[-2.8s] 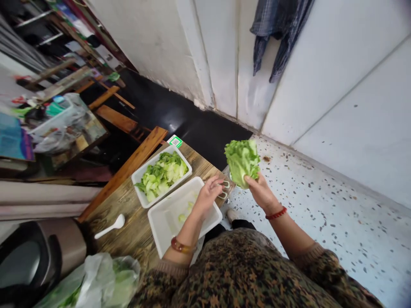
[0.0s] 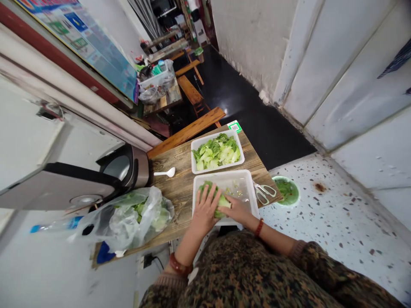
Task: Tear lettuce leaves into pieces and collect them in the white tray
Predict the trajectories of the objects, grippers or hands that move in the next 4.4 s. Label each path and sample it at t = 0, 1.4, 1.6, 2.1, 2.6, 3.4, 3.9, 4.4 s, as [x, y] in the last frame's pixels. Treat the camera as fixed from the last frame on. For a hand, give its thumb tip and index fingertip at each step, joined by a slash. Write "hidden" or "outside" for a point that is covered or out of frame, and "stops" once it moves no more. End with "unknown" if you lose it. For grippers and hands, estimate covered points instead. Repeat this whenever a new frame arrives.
head of green lettuce: [217, 200] [210, 205] [212, 205] [214, 211] [213, 213] [213, 215] [210, 211] [203, 200]
white-handled scissors: [262, 191] [266, 204] [243, 209] [236, 211] [238, 214] [236, 214] [241, 215] [263, 182]
left hand: [221, 215]/[221, 194] [216, 205]/[211, 189] [217, 207]/[214, 188] [219, 214]/[220, 195] [216, 215]/[220, 198] [217, 216]/[220, 202] [213, 214]/[215, 198] [202, 195]/[197, 188]
right hand: [218, 208]/[218, 199] [261, 211]/[260, 196] [245, 226]/[242, 202] [235, 226]/[232, 204] [236, 221]/[232, 210] [233, 220]/[230, 208] [236, 217]/[236, 217] [265, 187]/[264, 178]

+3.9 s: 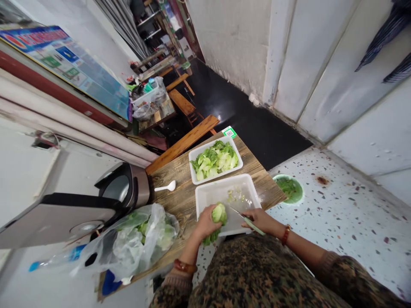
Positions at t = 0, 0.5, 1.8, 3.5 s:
head of green lettuce: [216, 222] [207, 211] [201, 219] [211, 204]
white-handled scissors: [247, 222] [265, 185] [265, 190] [265, 190]
left hand: [219, 224]/[219, 208] [205, 206]/[200, 200] [198, 212]/[196, 204] [228, 223]/[234, 208]
right hand: [243, 225]/[243, 225] [268, 189]/[266, 180] [228, 196]/[225, 197] [225, 201]/[219, 209]

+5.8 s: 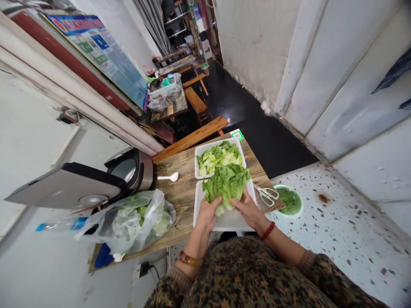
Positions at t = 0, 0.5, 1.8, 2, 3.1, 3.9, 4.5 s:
head of green lettuce: [231, 184] [229, 184] [236, 171] [230, 169] [227, 177] [215, 178] [209, 178]
bunch of loose lettuce leaves: [215, 189] [212, 187] [209, 155] stops
bunch of loose lettuce leaves: hidden hidden hidden hidden [203, 177] [202, 174] [190, 177]
left hand: [223, 196]/[218, 190] [220, 195]/[215, 187] [210, 166]/[206, 155] [214, 177]/[211, 168] [211, 184]/[208, 183] [212, 187]/[213, 182] [204, 185]/[201, 179]
right hand: [231, 199]/[233, 187] [228, 198]/[229, 189] [230, 181]/[235, 175] [223, 181]/[229, 174] [222, 186]/[227, 184] [219, 190]/[221, 186] [223, 185]/[224, 186]

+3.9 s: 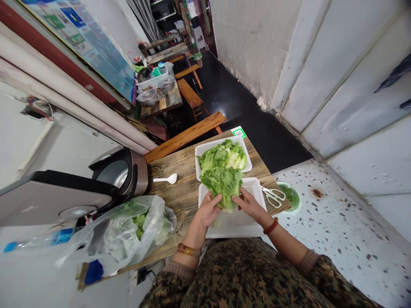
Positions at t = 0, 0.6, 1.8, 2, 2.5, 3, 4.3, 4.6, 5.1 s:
head of green lettuce: [225, 184] [217, 183] [233, 184] [240, 182] [245, 181] [252, 185] [214, 171] [201, 175] [198, 182]
bunch of loose lettuce leaves: [213, 181] [197, 183] [217, 185] [212, 187] [200, 190] [201, 149] [205, 149] stops
dark green lettuce leaf: hidden hidden hidden hidden [259, 185] [266, 188] [229, 177] [234, 158] [228, 154]
left hand: [223, 194]/[222, 188] [212, 192]/[207, 184] [226, 196]/[220, 188] [224, 194]/[217, 187] [209, 193]/[208, 192] [213, 159]/[202, 146] unknown
right hand: [231, 197]/[231, 191] [235, 192]/[234, 192] [231, 197]/[234, 187] [236, 191]/[239, 183] [246, 188]/[239, 188] [253, 193]/[252, 189] [222, 185]/[221, 180] [229, 165]/[230, 164] [229, 162]/[228, 153]

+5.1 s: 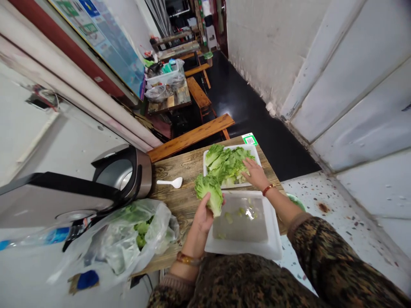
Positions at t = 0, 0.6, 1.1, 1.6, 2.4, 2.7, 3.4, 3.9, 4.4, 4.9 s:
head of green lettuce: [210, 192] [247, 193] [264, 213] [266, 228] [265, 222] [288, 216] [318, 217] [327, 218] [328, 217] [325, 214]
white-handled scissors: [286, 211] [286, 211] [286, 211] [282, 210] [309, 232] [335, 260] [340, 250] [350, 257] [347, 250] [346, 251]
left hand: [211, 191]/[217, 189] [244, 203]/[233, 191] [267, 222]/[266, 200] [269, 217]/[260, 203] [272, 224]/[269, 204] [295, 221]/[293, 205] [325, 228]/[324, 219] [330, 228]/[331, 220] [332, 228]/[333, 220] [327, 225]/[329, 217]
right hand: [243, 172]/[243, 161] [260, 207]/[257, 194] [279, 217]/[272, 202] [288, 213]/[282, 204] [311, 238]/[303, 227] [338, 271]/[321, 243] [337, 253]/[333, 237] [350, 255]/[337, 250] [349, 248]/[338, 240] [345, 245]/[334, 245]

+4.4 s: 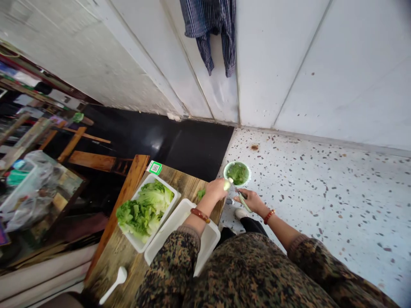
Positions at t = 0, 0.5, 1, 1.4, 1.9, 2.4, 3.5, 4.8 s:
head of green lettuce: [220, 187] [222, 185] [220, 184] [186, 215] [158, 276] [161, 275] [131, 304] [152, 272]
white-handled scissors: [240, 197] [243, 196] [252, 187] [230, 200] [209, 208] stops
pale inner lettuce leaves: hidden hidden hidden hidden hidden hidden [162, 245] [159, 257]
left hand: [226, 192]/[226, 185] [227, 191]/[226, 183] [223, 184]/[221, 178] [179, 206]/[177, 202] [149, 270]/[145, 264] [184, 271]/[174, 260] [134, 305]/[139, 286] [155, 282]/[154, 267]
right hand: [236, 197]/[236, 194] [237, 195]/[239, 197] [245, 186]/[247, 183] [228, 202]/[226, 191] [212, 213]/[213, 211] [165, 262]/[167, 265] [159, 257]/[166, 247] [159, 275]/[163, 255]

